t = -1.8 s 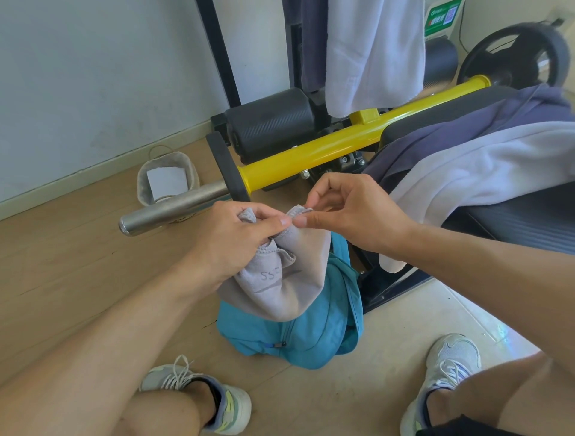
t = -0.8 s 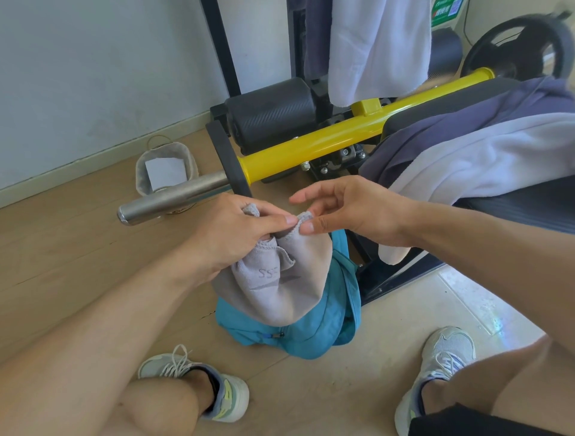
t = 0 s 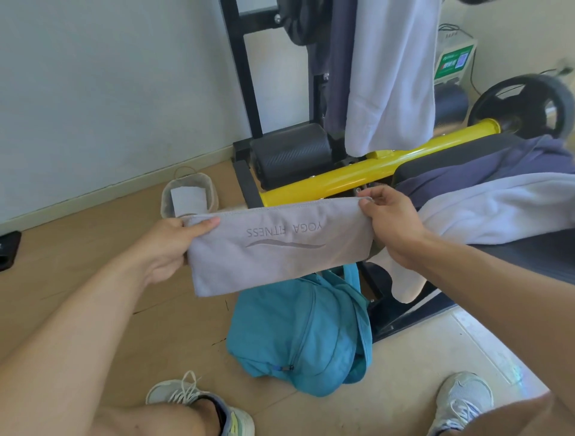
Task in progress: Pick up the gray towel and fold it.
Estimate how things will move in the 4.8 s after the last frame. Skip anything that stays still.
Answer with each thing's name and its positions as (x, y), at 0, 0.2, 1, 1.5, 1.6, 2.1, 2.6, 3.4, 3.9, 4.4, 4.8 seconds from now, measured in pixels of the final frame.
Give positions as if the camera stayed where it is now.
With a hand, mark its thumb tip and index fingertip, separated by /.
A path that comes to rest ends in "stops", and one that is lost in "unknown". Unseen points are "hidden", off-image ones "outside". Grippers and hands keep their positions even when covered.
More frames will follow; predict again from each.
gray towel: (282, 245) (284, 253) (315, 274) (308, 274) (308, 274) (297, 276) (310, 267) (321, 282) (301, 272) (300, 248) (303, 248)
left hand: (220, 221)/(222, 224) (232, 230)/(231, 235) (297, 245)/(319, 244) (317, 256)/(317, 237) (308, 247)/(310, 234) (282, 240)/(296, 237) (310, 277)/(298, 253) (327, 285)/(304, 269) (289, 254)/(299, 245) (280, 218)/(294, 224) (281, 248)/(285, 229)
right hand: (363, 196)/(357, 195) (342, 209)/(342, 207) (298, 248)/(316, 235) (324, 242)/(311, 223) (321, 243)/(305, 220) (316, 273)/(332, 256) (310, 260)/(325, 241) (311, 265)/(310, 240) (328, 265)/(328, 250) (318, 241)/(305, 238) (324, 250)/(313, 229)

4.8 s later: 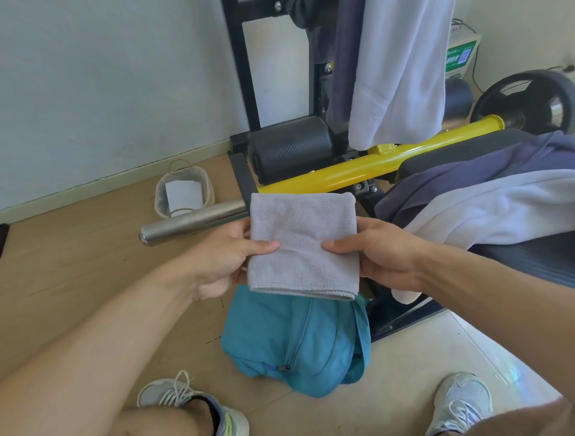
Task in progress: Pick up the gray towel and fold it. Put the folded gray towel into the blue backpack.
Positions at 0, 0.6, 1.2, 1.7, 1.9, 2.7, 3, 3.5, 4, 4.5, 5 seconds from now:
gray towel: (304, 245) (303, 245) (306, 246) (312, 256) (310, 242) (322, 254) (327, 271) (317, 275) (343, 318) (347, 361) (335, 355)
left hand: (281, 246)/(285, 225) (249, 220)/(270, 227) (280, 254)/(290, 237) (290, 257)/(295, 237) (294, 261)/(294, 240) (321, 246)/(315, 228) (318, 243)/(313, 238) (294, 222)/(293, 225) (304, 269)/(287, 235) (307, 325)/(298, 281) (290, 323)/(290, 302)
right hand: (325, 248)/(314, 226) (342, 240)/(330, 234) (364, 251)/(355, 243) (322, 278)/(314, 236) (325, 246)/(328, 198) (301, 267)/(307, 193) (305, 275)/(291, 213) (306, 258)/(297, 215) (330, 304)/(344, 291) (340, 351)/(353, 366) (327, 344)/(331, 355)

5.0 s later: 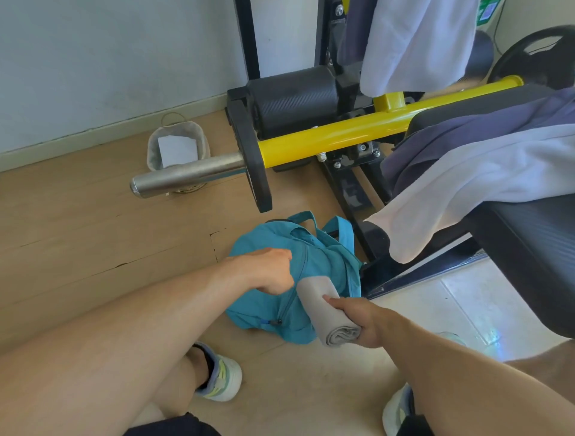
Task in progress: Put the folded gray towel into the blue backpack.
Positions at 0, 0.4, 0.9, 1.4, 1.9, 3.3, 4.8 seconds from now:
gray towel: (327, 311) (300, 255) (321, 292) (332, 304) (352, 271) (298, 257) hidden
blue backpack: (289, 286) (279, 286) (279, 280) (283, 281) (298, 278) (296, 261) (305, 292)
left hand: (286, 279)/(286, 260) (286, 269)/(280, 256) (246, 244)/(255, 232) (275, 231)/(253, 249) (283, 251)/(282, 256) (269, 231)/(299, 218) (336, 239)/(345, 204)
right hand: (321, 301)/(323, 311) (302, 241)/(289, 244) (318, 281)/(319, 290) (329, 288)/(347, 300) (356, 254)/(366, 256) (289, 258)/(293, 250) (394, 147)/(383, 106)

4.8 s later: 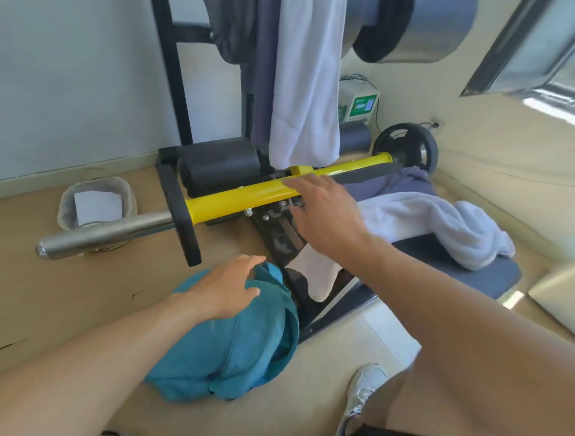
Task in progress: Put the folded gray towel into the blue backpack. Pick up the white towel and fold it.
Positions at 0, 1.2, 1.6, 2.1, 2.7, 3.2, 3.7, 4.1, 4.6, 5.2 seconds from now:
white towel: (413, 218) (334, 291) (203, 303) (244, 288) (239, 285) (226, 279) (229, 263) (245, 295) (249, 264) (226, 259)
left hand: (260, 285)/(266, 253) (244, 245)/(205, 248) (174, 221)/(151, 234) (245, 237)/(248, 243) (186, 211)/(186, 218) (172, 232)/(192, 239) (169, 206)/(177, 218) (255, 235)/(261, 239) (255, 261)/(253, 246) (239, 233)/(236, 219)
right hand: (296, 207)/(285, 178) (238, 290)/(265, 277) (225, 308)/(231, 308) (233, 273)/(226, 256) (236, 303)/(248, 306) (272, 234)/(263, 229) (266, 236)/(260, 244) (236, 276)/(236, 264) (269, 224)/(265, 215) (246, 250)/(243, 225)

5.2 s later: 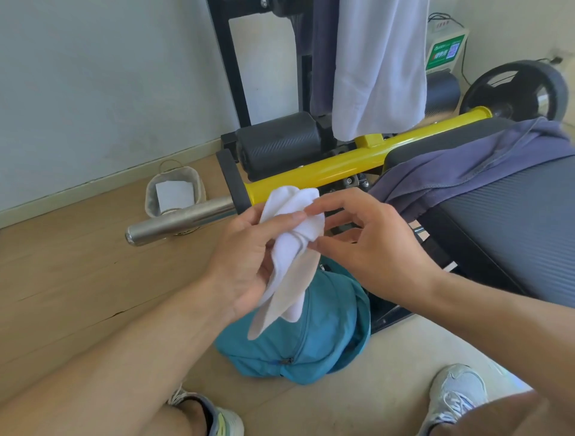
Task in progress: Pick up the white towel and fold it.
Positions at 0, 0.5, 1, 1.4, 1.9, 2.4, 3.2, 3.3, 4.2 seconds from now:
white towel: (289, 252) (305, 269) (330, 296) (332, 284) (323, 286) (304, 297) (286, 265) (287, 272) (298, 285)
left hand: (303, 220)/(299, 203) (290, 216)/(300, 211) (302, 225)/(322, 230) (305, 226)/(326, 233) (313, 232)/(322, 233) (307, 227)/(312, 232) (230, 180)/(239, 189) (272, 193)/(262, 209) (306, 279)/(302, 272)
right hand: (312, 240)/(307, 211) (318, 213)/(308, 218) (314, 226)/(319, 229) (315, 222)/(323, 224) (318, 240)/(313, 220) (309, 276)/(317, 265) (325, 276)/(331, 269) (321, 266)/(330, 267) (340, 274)/(352, 257)

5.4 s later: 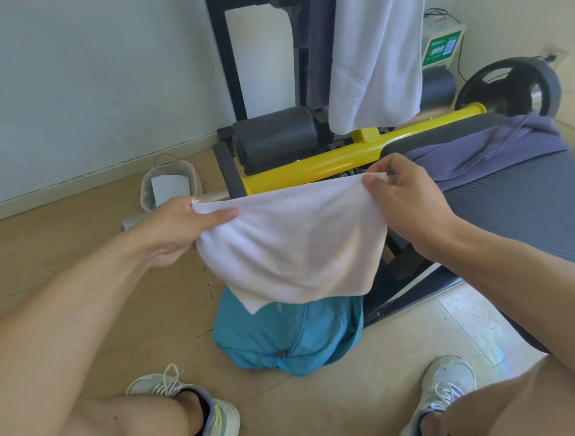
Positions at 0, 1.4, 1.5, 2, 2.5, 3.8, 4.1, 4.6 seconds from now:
white towel: (295, 245) (310, 274) (310, 276) (307, 283) (291, 259) (286, 262) (283, 266) (300, 265)
left hand: (242, 208)/(233, 217) (298, 223)/(317, 217) (295, 221)/(319, 219) (305, 238)/(316, 224) (266, 217)/(280, 213) (282, 221)/(296, 218) (283, 223)/(297, 220) (282, 233)/(292, 234)
right hand: (370, 169)/(366, 175) (299, 234)/(303, 224) (302, 232)/(310, 223) (298, 240)/(311, 232) (327, 257)/(336, 238) (338, 239)/(331, 227) (339, 249)/(336, 252) (351, 235)/(352, 239)

